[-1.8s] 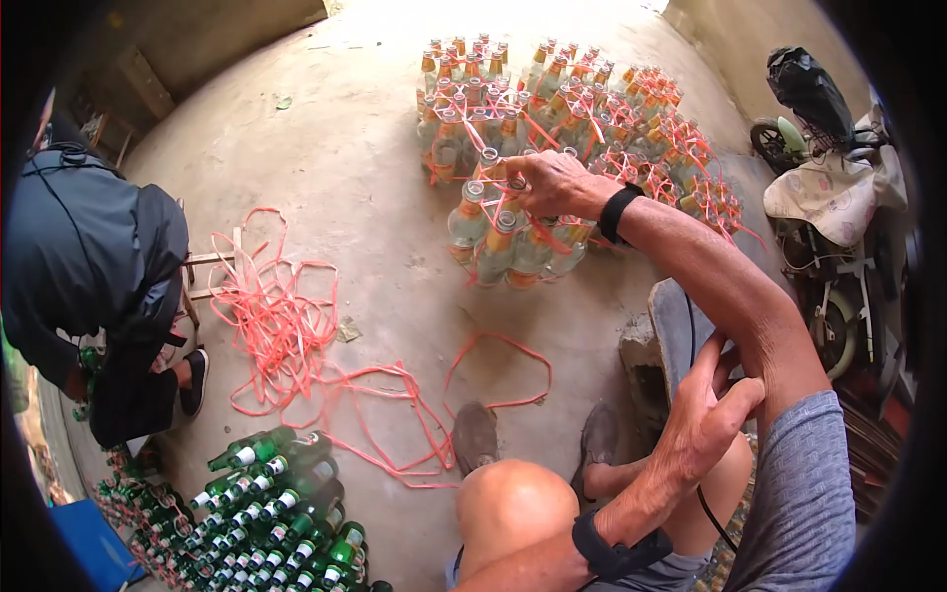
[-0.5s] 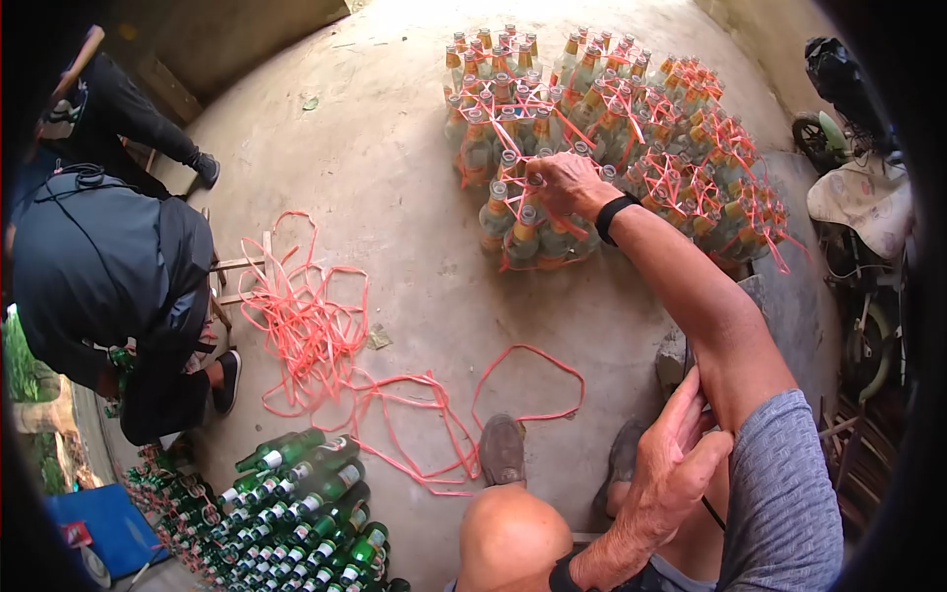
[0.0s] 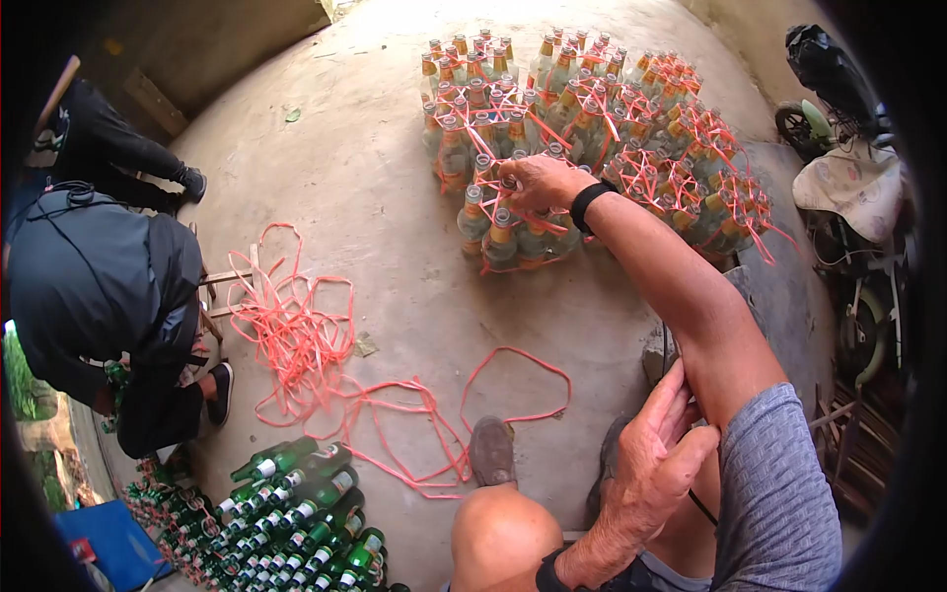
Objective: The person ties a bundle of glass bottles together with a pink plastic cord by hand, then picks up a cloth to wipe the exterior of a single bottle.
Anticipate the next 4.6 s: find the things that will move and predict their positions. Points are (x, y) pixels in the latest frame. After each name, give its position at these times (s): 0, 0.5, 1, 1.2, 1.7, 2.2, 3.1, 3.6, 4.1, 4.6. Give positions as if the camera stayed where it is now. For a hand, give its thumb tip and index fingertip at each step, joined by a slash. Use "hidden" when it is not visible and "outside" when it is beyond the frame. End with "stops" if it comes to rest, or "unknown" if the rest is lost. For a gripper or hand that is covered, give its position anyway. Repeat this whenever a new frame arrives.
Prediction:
white cloth: hidden hidden (754, 492) (754, 492) (754, 492) (754, 492) (747, 497) (780, 561) outside outside
left hand: (713, 433)/(691, 357) (765, 523)/(784, 452) (751, 547)/(758, 514) (747, 540)/(750, 513) (733, 517)/(735, 495) (714, 510)/(710, 490) (723, 523)/(722, 502) (770, 583)/(788, 562) outside/(758, 590) outside/(774, 588)
right hand: (515, 200)/(496, 180) (599, 231)/(592, 217) (784, 499)/(783, 475) (804, 537)/(806, 517) (739, 565)/(738, 555) (716, 552)/(715, 547) (741, 504)/(738, 503) (798, 552)/(793, 552) outside outside/(752, 590)

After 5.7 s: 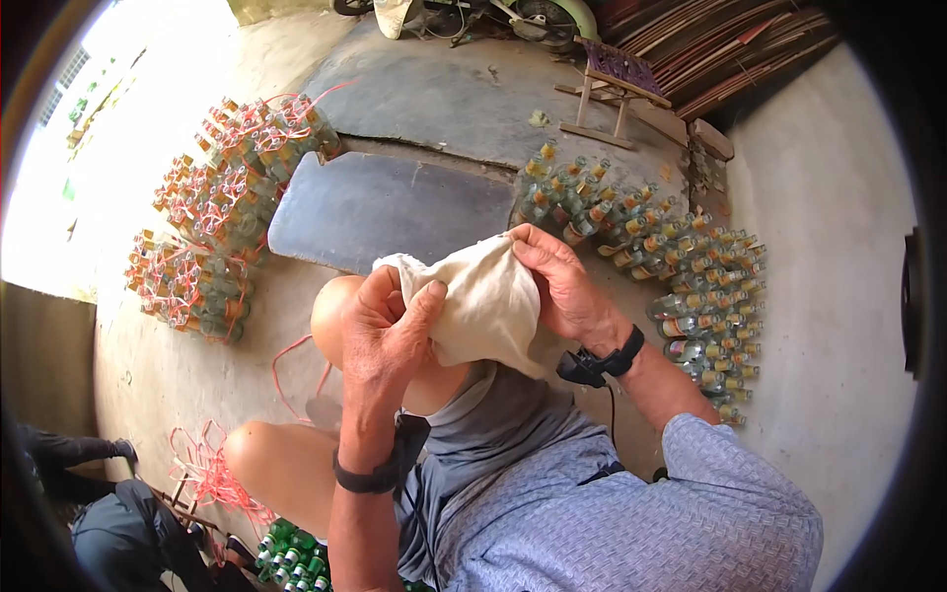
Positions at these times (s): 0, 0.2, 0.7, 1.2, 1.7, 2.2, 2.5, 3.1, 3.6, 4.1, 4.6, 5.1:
white cloth: (479, 305) (479, 309) (499, 301) (563, 247) (553, 227) (558, 244) (568, 251) (559, 245) (564, 244) (556, 252) (556, 259) (564, 272)
clear glass bottle with gold label: hidden hidden hidden hidden hidden hidden hidden hidden hidden (569, 222) (570, 230) (564, 245)
left hand: (437, 278)/(434, 286) (438, 283)/(433, 287) (461, 298)/(450, 289) (473, 305)/(460, 291) (465, 300)/(451, 289) (469, 297)/(459, 286) (475, 304)/(467, 289) (473, 300)/(465, 284) (477, 297)/(470, 278) (478, 297)/(472, 277) (478, 302)/(473, 281) (477, 303)/(472, 285)
right hand: (519, 239)/(501, 242) (503, 284)/(479, 262) (533, 270)/(525, 276) (556, 208)/(557, 201) (539, 194)/(544, 180) (548, 212)/(554, 201) (558, 216)/(563, 206) (557, 211)/(563, 202) (566, 209)/(573, 202) (557, 218)/(566, 212) (556, 224)/(565, 217) (566, 243)/(572, 234)

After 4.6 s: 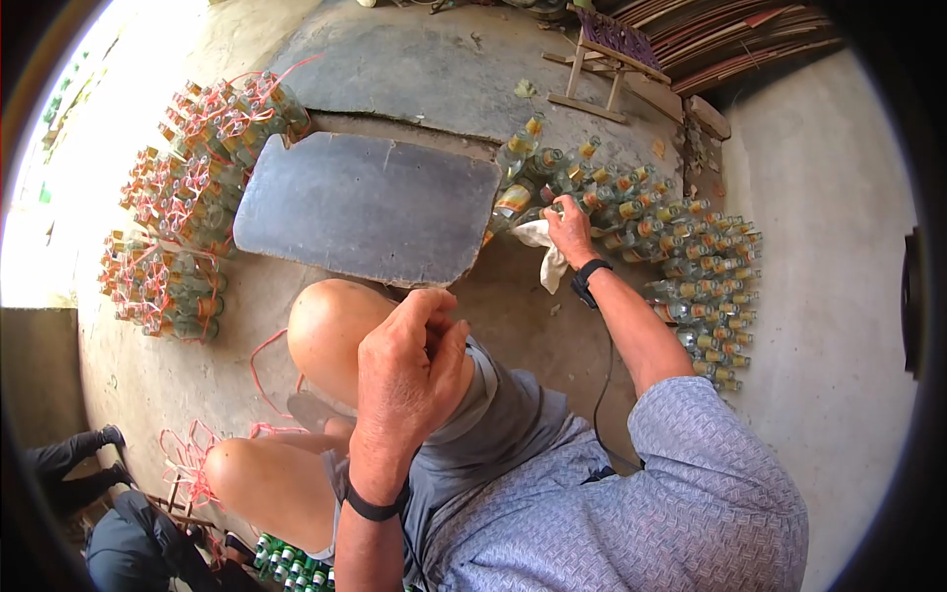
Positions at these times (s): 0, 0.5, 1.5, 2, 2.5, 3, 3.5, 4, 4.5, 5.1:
white cloth: (545, 249) (553, 264) (593, 334) (561, 50) (353, 191) (338, 328) (363, 335) (505, 275) (465, 320) (527, 269)
clear glass bottle with gold label: (559, 215) (553, 232) (505, 278) (447, 251) (437, 305) (418, 387) (384, 357) (426, 389) (443, 393) (439, 384)
left hand: (456, 329)/(451, 305) (456, 331)/(449, 312) (510, 329)/(469, 255) (505, 319)/(467, 257) (497, 347)/(458, 262) (478, 432)/(393, 318) (430, 424)/(336, 368) (458, 496)/(407, 420) (507, 484)/(449, 404) (480, 490)/(452, 405)
right hand: (545, 208)/(555, 201) (555, 230)/(562, 220) (577, 259)/(567, 186) unknown

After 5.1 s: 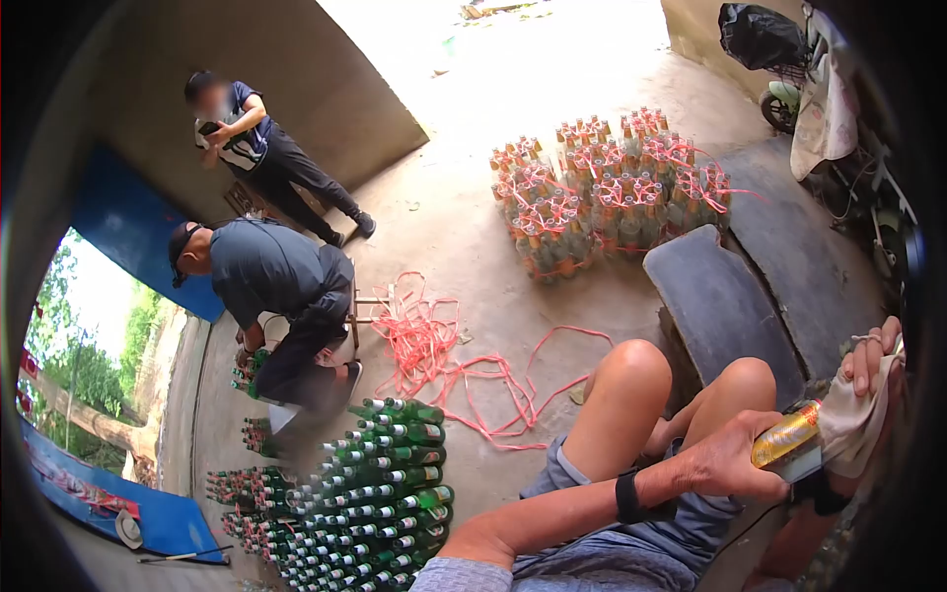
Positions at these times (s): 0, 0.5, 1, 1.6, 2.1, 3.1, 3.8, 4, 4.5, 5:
white cloth: (855, 411) (817, 350) (817, 353) (813, 374) (827, 368) (801, 343) (810, 369) (839, 384) (840, 415) (825, 410)
clear glass bottle with gold label: (806, 432) (793, 362) (804, 322) (803, 335) (804, 355) (807, 326) (810, 346) (818, 363) (832, 369) (833, 355)
left hand: (776, 489)/(787, 451) (762, 438)/(758, 390) (781, 398)/(778, 368) (781, 382)/(789, 390) (783, 410)/(779, 408) (776, 387)/(770, 343) (773, 409)/(773, 357) (785, 429)/(785, 382) (787, 405)/(804, 414) (781, 345)/(785, 341)
right hand: (891, 352)/(882, 347) (830, 323)/(825, 311) (835, 337)/(803, 326) (815, 355)/(804, 330) (849, 330)/(820, 317) (814, 337)/(803, 330) (820, 362)/(817, 352) (860, 361)/(845, 340) (859, 383)/(832, 361) (820, 409)/(821, 387)

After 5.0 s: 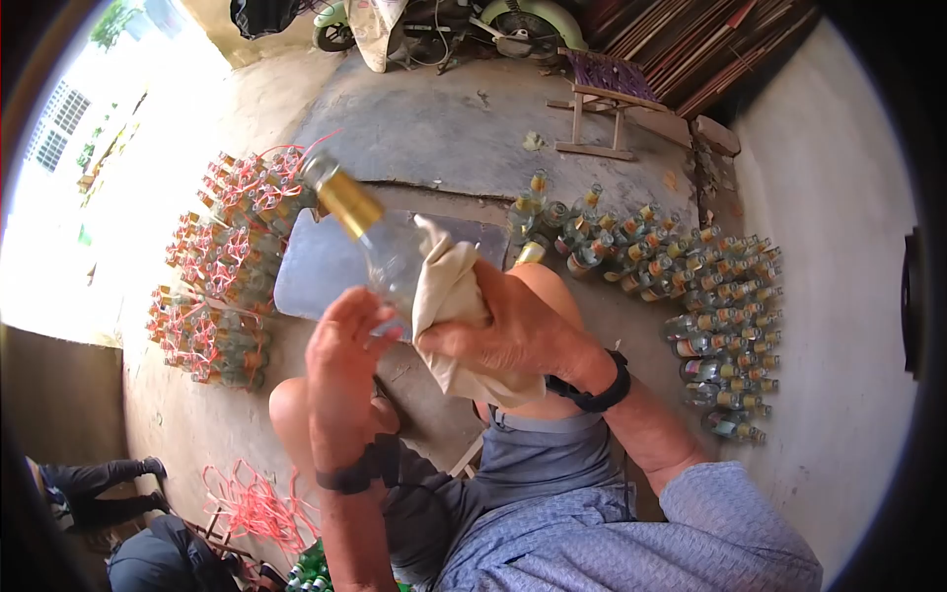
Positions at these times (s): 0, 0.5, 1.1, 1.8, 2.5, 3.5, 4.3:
white cloth: (456, 311) (437, 407) (424, 433) (380, 397) (510, 356) (476, 325) (529, 287)
clear glass bottle with gold label: (397, 259) (367, 379) (356, 388) (330, 385) (316, 261) (327, 225) (333, 223)
left hand: (335, 322)/(364, 287) (261, 292)/(286, 321) (260, 304)/(279, 334) (241, 318)/(264, 340) (270, 206)/(285, 222) (312, 173)/(314, 184) (333, 196)/(320, 195)
right hand: (423, 344)/(437, 285) (404, 393)/(402, 398) (396, 455)/(409, 409) (377, 454)/(391, 379) (491, 368)/(497, 362) (461, 333)/(472, 331) (530, 286)/(535, 281)

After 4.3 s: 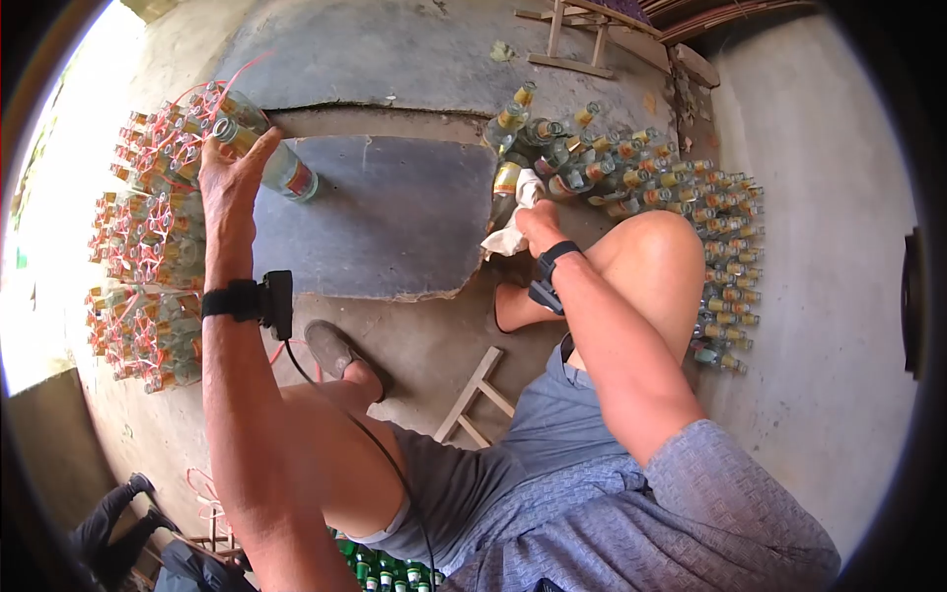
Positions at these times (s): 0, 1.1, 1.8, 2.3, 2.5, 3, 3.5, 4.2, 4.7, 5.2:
white cloth: (516, 216) hidden (517, 217) (547, 203) (565, 190) (639, 114) (599, 48) (517, 42) outside (443, 34)
clear glass bottle with gold label: (506, 184) (506, 184) (517, 187) (523, 196) (532, 192) (542, 143) (411, 172) (408, 153) (444, 159) (484, 187)
left hand: (273, 129)/(252, 131) (258, 138)/(229, 133) (275, 130)/(252, 124) (296, 163)/(265, 139) (304, 176)/(277, 148) (424, 240)/(379, 156) (453, 287)/(387, 218) (462, 246)/(406, 182) (494, 239)/(449, 192) (520, 298)/(508, 244)
right hand: (519, 216)/(522, 209) (466, 245)/(469, 249) (506, 212)/(500, 231) (539, 184)/(552, 184) (546, 173)/(559, 165) (627, 121)/(656, 110) outside (503, 8)/outside (489, 12)/(390, 29) outside/(404, 34)

